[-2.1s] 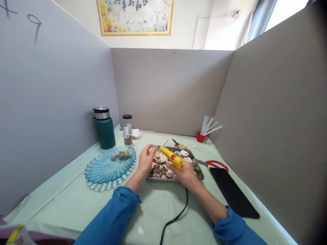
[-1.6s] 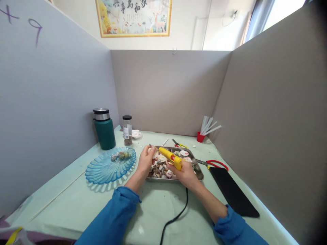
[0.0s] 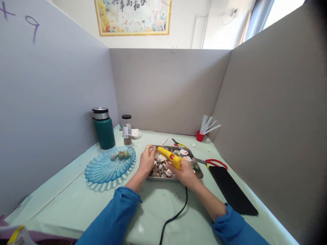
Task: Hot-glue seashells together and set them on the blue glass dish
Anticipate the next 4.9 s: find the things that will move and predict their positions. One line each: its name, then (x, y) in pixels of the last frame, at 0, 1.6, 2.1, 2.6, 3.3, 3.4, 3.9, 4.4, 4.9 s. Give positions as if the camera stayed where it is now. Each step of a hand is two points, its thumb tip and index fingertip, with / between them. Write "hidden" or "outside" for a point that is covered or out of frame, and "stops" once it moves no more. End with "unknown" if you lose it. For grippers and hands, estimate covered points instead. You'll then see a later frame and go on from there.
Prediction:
yellow hot glue gun: (171, 157) (176, 164) (176, 164) (176, 164) (188, 144) (188, 149) (179, 155) stops

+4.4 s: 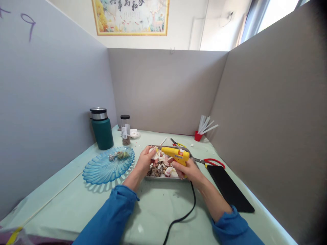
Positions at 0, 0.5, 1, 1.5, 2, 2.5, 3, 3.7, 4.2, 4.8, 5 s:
yellow hot glue gun: (178, 154) (178, 154) (178, 154) (178, 161) (191, 168) stops
white seashell craft piece: (154, 151) (154, 153) (155, 154) (155, 152) (160, 156) stops
left hand: (158, 149)/(157, 150) (158, 149)/(157, 151) (160, 151)/(158, 152) (159, 149)/(156, 150) (163, 152)/(160, 151) (165, 153)/(162, 153) (166, 154)/(164, 155) (165, 154)/(163, 157) (165, 154)/(162, 157) stops
right hand: (172, 162)/(170, 163) (172, 162)/(170, 163) (172, 161)/(170, 163) (179, 165)/(181, 159) (166, 157)/(166, 159) (169, 157)/(170, 161) (168, 159)/(170, 162) (168, 159)/(171, 162) (169, 159)/(171, 162) (168, 159)/(171, 162) (166, 158)/(169, 160)

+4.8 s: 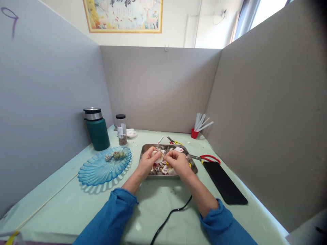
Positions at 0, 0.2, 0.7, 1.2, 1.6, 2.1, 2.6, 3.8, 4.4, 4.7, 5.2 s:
white seashell craft piece: (158, 156) (157, 155) (159, 155) (159, 157) (159, 159) (159, 160) (160, 159) (159, 159) (159, 158) (158, 157) (152, 153)
left hand: (161, 152)/(158, 156) (160, 150)/(158, 154) (160, 151)/(160, 151) (160, 151)/(158, 152) (161, 152)/(159, 152) (162, 153)/(160, 154) (162, 155)/(161, 152) (163, 155)/(161, 156) (161, 152)/(160, 152) (160, 150)/(159, 152) (153, 145)/(152, 148)
right hand: (165, 157)/(167, 160) (162, 156)/(165, 158) (165, 156)/(166, 161) (165, 154)/(166, 157) (165, 154)/(166, 158) (165, 155)/(165, 156) (165, 155)/(165, 155) (165, 157)/(161, 155) (166, 155)/(166, 157) (164, 156)/(164, 159) (153, 177)/(157, 177)

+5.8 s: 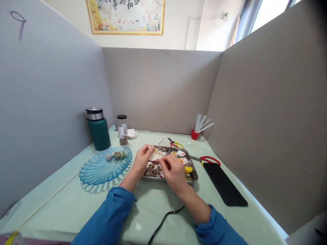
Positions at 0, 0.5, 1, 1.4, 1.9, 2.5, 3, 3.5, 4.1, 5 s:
white seashell craft piece: (154, 155) (159, 158) stops
left hand: (155, 147)/(154, 150) (161, 153)/(161, 153) (161, 153)/(159, 156) (161, 154)/(163, 153) (160, 152)/(160, 153) (160, 154)/(160, 155) (162, 155)/(161, 154) (160, 152)/(160, 153) (161, 153)/(162, 154) (161, 153)/(160, 157)
right hand: (160, 160)/(160, 164) (167, 156)/(164, 154) (166, 158)/(163, 154) (167, 158)/(163, 155) (165, 158)/(164, 154) (166, 158)/(163, 158) (166, 157)/(165, 155) (164, 158)/(163, 161) (165, 158)/(165, 165) (166, 159)/(166, 167)

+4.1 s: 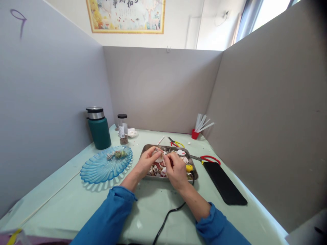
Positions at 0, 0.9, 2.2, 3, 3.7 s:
left hand: (162, 152)/(162, 153) (162, 152)/(160, 156) (164, 153)/(163, 153) (164, 157)/(163, 160) (163, 156)/(162, 159)
right hand: (166, 157)/(166, 163) (166, 158)/(167, 166) (166, 157)/(164, 154) (165, 161)/(162, 157) (165, 160)/(163, 159)

